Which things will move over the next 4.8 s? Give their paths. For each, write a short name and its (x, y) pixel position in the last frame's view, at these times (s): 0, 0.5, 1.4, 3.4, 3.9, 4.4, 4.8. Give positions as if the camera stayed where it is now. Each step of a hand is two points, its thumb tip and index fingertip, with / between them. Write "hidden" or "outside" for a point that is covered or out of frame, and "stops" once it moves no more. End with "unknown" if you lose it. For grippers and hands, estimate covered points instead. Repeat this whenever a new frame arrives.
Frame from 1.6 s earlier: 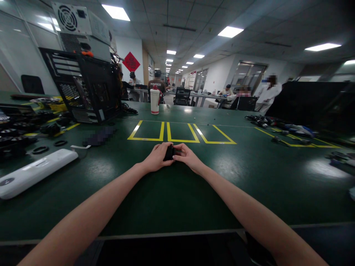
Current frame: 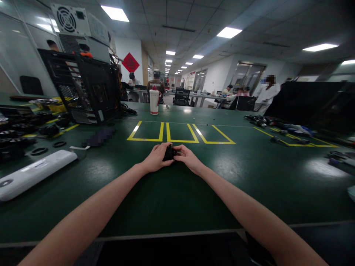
small black plastic part: (170, 153) (169, 152) (164, 175) hidden hidden hidden hidden
small black plastic part: hidden hidden hidden (44, 211) (118, 174) (154, 157) (171, 148)
left hand: (173, 161)/(174, 145) (172, 154)/(169, 142) (160, 184)/(168, 162) unknown
right hand: (174, 157)/(173, 149) (178, 151)/(178, 148) (173, 185)/(168, 172) (197, 210)/(190, 199) (198, 210)/(190, 199) (189, 194)/(182, 185) (172, 147)/(173, 146)

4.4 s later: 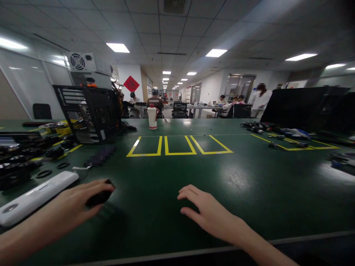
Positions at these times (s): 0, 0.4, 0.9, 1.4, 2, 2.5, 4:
small black plastic part: (151, 172) (168, 162) (164, 163) (161, 166) (160, 169) (160, 168) (162, 167)
right hand: (185, 209)/(178, 200) (169, 161)/(170, 159) (168, 167)/(168, 161) (165, 171)/(163, 160) (165, 171)/(167, 163) (165, 173)/(164, 164) (165, 168)/(164, 161)

